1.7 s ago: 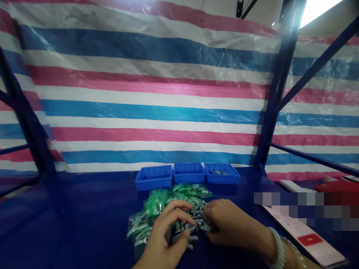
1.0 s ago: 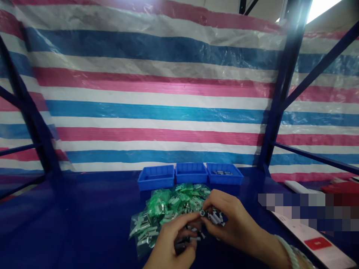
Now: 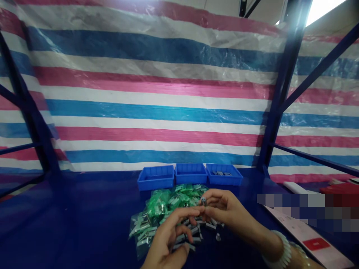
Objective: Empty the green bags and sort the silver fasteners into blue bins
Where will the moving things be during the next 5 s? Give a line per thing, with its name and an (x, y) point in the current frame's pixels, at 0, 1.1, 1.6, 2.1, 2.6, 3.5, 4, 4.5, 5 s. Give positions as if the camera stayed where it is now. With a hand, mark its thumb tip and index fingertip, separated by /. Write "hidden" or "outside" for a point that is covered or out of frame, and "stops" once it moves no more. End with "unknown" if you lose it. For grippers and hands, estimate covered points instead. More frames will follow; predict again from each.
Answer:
silver fastener: (204, 201) (221, 215) (222, 210) (199, 223) hidden hidden (204, 251) (217, 232) (222, 177)
left hand: (191, 245)/(199, 216) (189, 235)/(195, 211) (190, 231)/(194, 209) (196, 259)/(201, 218) (188, 235)/(196, 211) (190, 239)/(199, 221) unknown
right hand: (201, 210)/(200, 205) (223, 217)/(219, 218) (221, 214)/(218, 214) (200, 229)/(199, 225) (200, 200)/(205, 194) (217, 230)/(215, 233) (215, 260)/(206, 256) (214, 241)/(215, 230) (222, 180)/(218, 178)

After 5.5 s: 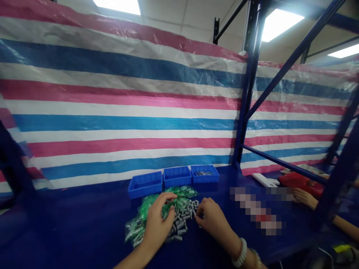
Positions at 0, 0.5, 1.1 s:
silver fastener: hidden (200, 208) (190, 208)
left hand: (171, 206)/(177, 199) (178, 218)/(186, 204) (175, 234)/(185, 204)
right hand: (198, 216)/(197, 219) (202, 212)/(199, 210) (190, 213)/(192, 211)

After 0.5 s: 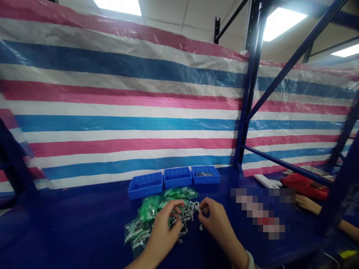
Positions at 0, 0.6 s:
silver fastener: (200, 210) (190, 210)
left hand: (178, 220)/(186, 205) (175, 237)/(185, 206)
right hand: (203, 214)/(199, 212) (190, 215)/(192, 213)

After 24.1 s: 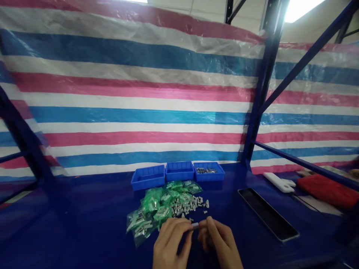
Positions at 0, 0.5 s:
silver fastener: (195, 225) (188, 242)
right hand: (204, 218)/(199, 231) (195, 237)/(186, 238)

